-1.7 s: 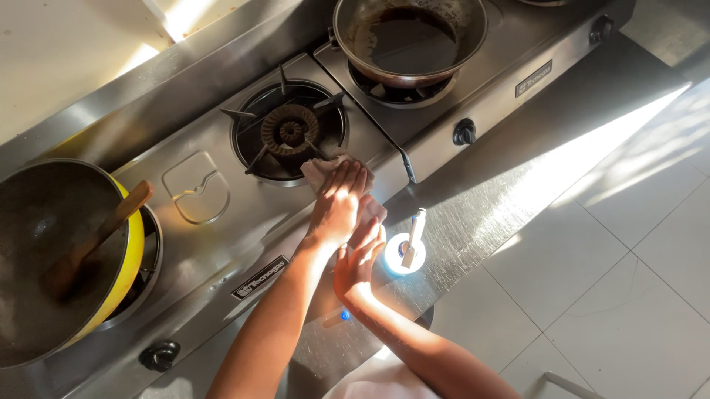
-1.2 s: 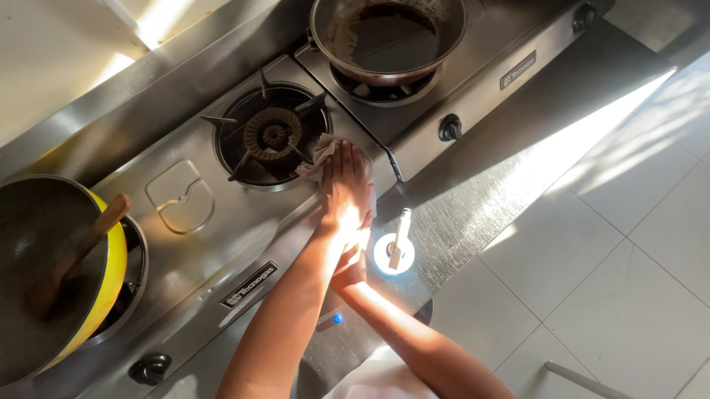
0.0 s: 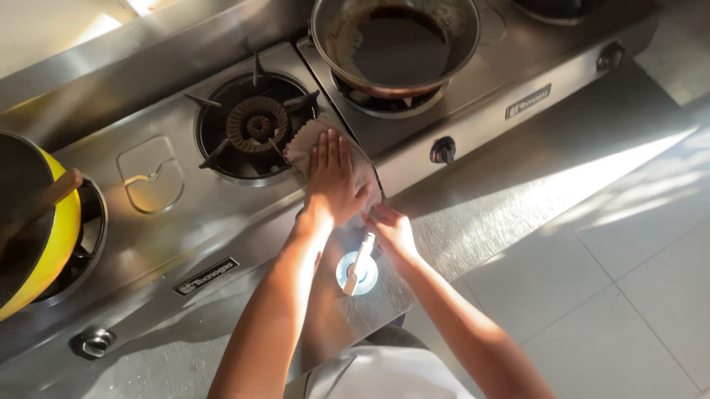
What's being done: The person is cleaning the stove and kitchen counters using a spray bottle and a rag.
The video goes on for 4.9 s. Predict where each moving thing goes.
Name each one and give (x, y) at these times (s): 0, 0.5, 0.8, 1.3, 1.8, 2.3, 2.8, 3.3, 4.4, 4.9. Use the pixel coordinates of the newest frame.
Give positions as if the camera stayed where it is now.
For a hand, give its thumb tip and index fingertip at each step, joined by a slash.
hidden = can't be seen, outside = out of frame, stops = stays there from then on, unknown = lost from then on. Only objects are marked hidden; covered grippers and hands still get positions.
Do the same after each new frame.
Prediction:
beige cleaning rag: (331, 166) (333, 159) (359, 157) (383, 159) (451, 144) (484, 120) (505, 100) (534, 81) (596, 59) (626, 39)
left hand: (369, 185)/(338, 136) (351, 165)/(348, 142) (368, 162)/(363, 132) (389, 166)/(386, 126) (457, 160)/(455, 116) (502, 141)/(504, 93) (522, 120)/(531, 69) (554, 96)/(561, 47) (617, 76)/(635, 30) (639, 49)/(650, 23)
right hand: (364, 217)/(368, 208) (359, 199)/(361, 206) (376, 189)/(373, 195) (411, 192)/(412, 203) (491, 167)/(488, 178) (510, 144)/(499, 154) (518, 130)/(514, 142) (545, 119)/(540, 118) (598, 88)/(594, 93) (637, 66)/(639, 64)

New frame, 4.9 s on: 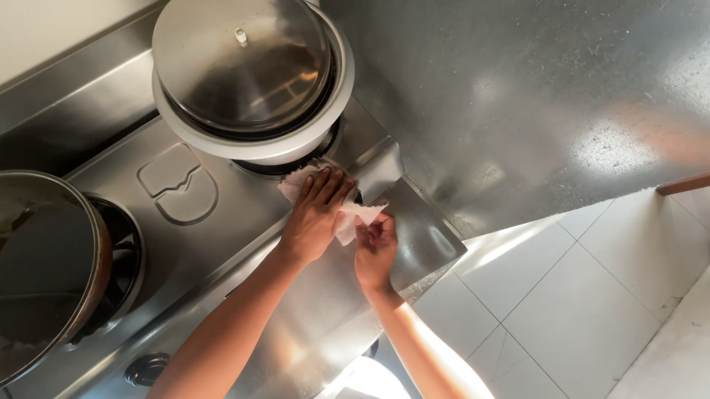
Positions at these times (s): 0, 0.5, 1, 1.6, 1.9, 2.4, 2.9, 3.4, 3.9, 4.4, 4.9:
beige cleaning rag: (331, 196) (354, 171) (389, 145) (382, 155) (376, 156) (389, 221) (353, 255) (299, 309) (282, 321) (282, 322) (285, 329)
left hand: (343, 211)/(347, 179) (372, 185)/(370, 149) (396, 156)/(399, 124) (390, 158)/(393, 135) (389, 165)/(388, 145) (396, 229)/(395, 211) (339, 275)/(335, 262) (275, 338)/(254, 329) (246, 333)/(252, 330) (245, 332)/(252, 335) (241, 340)/(241, 330)
right hand: (356, 222)/(361, 217) (372, 213)/(370, 216) (400, 182)/(394, 180) (398, 183)/(397, 188) (397, 181)/(398, 179) (416, 217)/(413, 210) (390, 208)/(385, 205) (391, 191)/(381, 191) (394, 193)/(380, 192) (395, 195)/(381, 193) (392, 200)/(379, 198)

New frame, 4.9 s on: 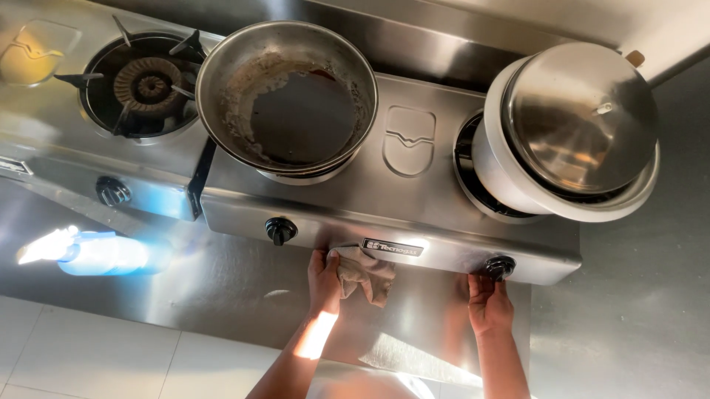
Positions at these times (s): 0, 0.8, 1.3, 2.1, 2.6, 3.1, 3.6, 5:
beige cleaning rag: (364, 277) (363, 271) (362, 275) (357, 303) (378, 317) (379, 322) (326, 304) (303, 289)
blue spray bottle with white trigger: (98, 253) (98, 253) (98, 253) (98, 253) (98, 253) (98, 253) (98, 253) (224, 302)
left hand: (333, 252)/(337, 246) (329, 248)/(332, 237) (336, 260)/(333, 256) (356, 332)/(342, 286) (364, 324)/(354, 294) (368, 327)/(359, 304) (173, 315)/(121, 318) (237, 308)/(236, 273)
right hand: (504, 280)/(495, 267) (499, 284)/(491, 271) (484, 289)/(474, 278) (375, 325)/(380, 298) (399, 335)/(404, 317) (410, 338)/(407, 314) (363, 321)/(356, 300) (327, 315)/(327, 296)

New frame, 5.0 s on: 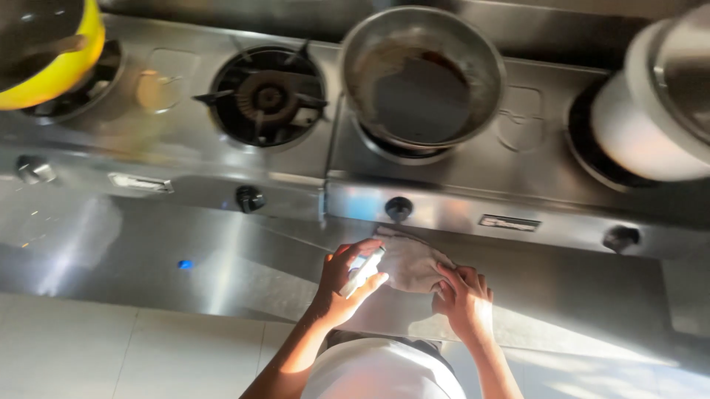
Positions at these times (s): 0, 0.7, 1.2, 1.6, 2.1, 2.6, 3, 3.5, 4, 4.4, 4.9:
beige cleaning rag: (413, 264) (486, 275) (478, 271) (422, 272) (378, 273) (370, 269) (389, 278) (450, 286) (492, 283) (485, 286) (523, 265)
blue spray bottle with white trigger: (361, 275) (448, 262) (437, 268) (323, 273) (230, 260) (272, 271) (352, 274) (396, 274) (387, 267) (376, 271) (376, 271)
left hand: (381, 276)/(377, 243) (487, 242)/(471, 231) (474, 259)/(463, 236) (324, 246)/(318, 240) (210, 216)/(208, 219) (256, 248)/(250, 237) (360, 267)/(346, 245) (428, 256)/(420, 246) (435, 263)/(408, 241) (481, 319)/(480, 313) (495, 259)/(498, 245)
right hand: (441, 286)/(439, 268) (515, 302)/(513, 282) (511, 302)/(505, 284) (457, 300)/(448, 284) (416, 299)/(407, 284) (407, 298)/(399, 282) (415, 300)/(410, 278) (491, 309)/(487, 290) (539, 304)/(537, 280) (532, 304)/(533, 288) (555, 274)/(548, 260)

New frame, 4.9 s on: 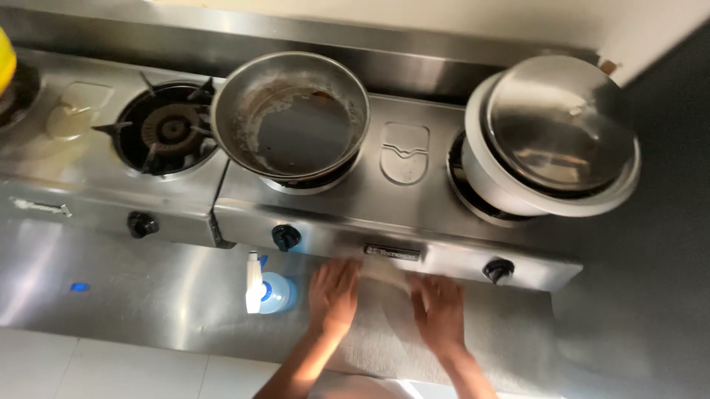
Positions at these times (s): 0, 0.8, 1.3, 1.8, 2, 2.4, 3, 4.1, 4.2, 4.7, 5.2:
beige cleaning rag: (383, 283) (391, 199) (395, 184) (394, 157) (397, 149) (399, 137) (399, 126) (400, 150) (400, 155) (402, 197) (415, 222)
left hand: (355, 276)/(357, 264) (382, 211)/(372, 197) (388, 199)/(383, 169) (389, 172)/(387, 141) (390, 165)/(389, 133) (393, 153)/(389, 118) (398, 138)/(387, 106) (399, 167)/(393, 132) (398, 175)/(393, 138) (401, 215)/(394, 179) (410, 240)/(404, 215)
right hand: (416, 293)/(409, 279) (422, 212)/(424, 202) (401, 208)/(408, 180) (391, 172)/(402, 150) (386, 158)/(406, 141) (392, 146)/(408, 130) (392, 131)/(414, 116) (396, 163)/(412, 143) (396, 169)/(412, 148) (402, 216)/(414, 191) (420, 240)/(427, 219)

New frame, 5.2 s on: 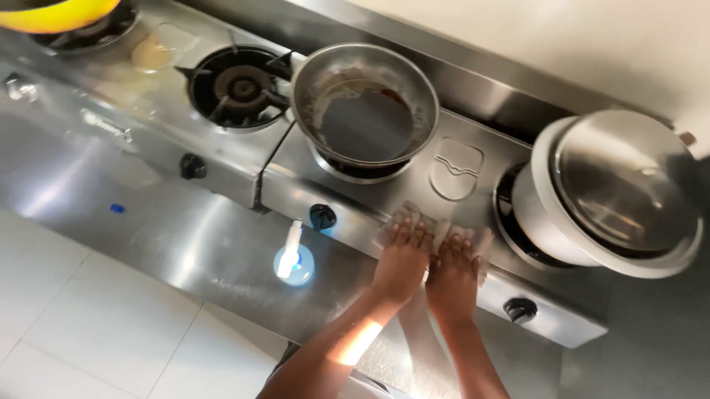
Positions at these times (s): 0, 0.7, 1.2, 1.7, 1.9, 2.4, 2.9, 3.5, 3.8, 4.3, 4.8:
beige cleaning rag: (435, 238) (398, 294) (294, 309) (202, 269) (175, 241) (113, 102) (149, 100) (153, 98) (156, 86) (180, 75) (187, 69)
left hand: (426, 253)/(426, 229) (384, 312)/(401, 294) (273, 327)/(288, 309) (186, 288)/(198, 270) (160, 258)/(170, 241) (113, 128)/(103, 100) (158, 108)/(139, 93) (154, 112)/(149, 82) (154, 101)/(150, 68) (172, 96)/(174, 64) (183, 86)/(184, 54)
right hand: (434, 256)/(446, 238) (408, 318)/(415, 304) (305, 329)/(314, 317) (222, 288)/(229, 276) (191, 261)/(197, 247) (147, 131)/(138, 114) (157, 122)/(170, 102) (158, 122)/(164, 92) (145, 101)/(171, 82) (153, 84)/(177, 66) (167, 81)/(191, 59)

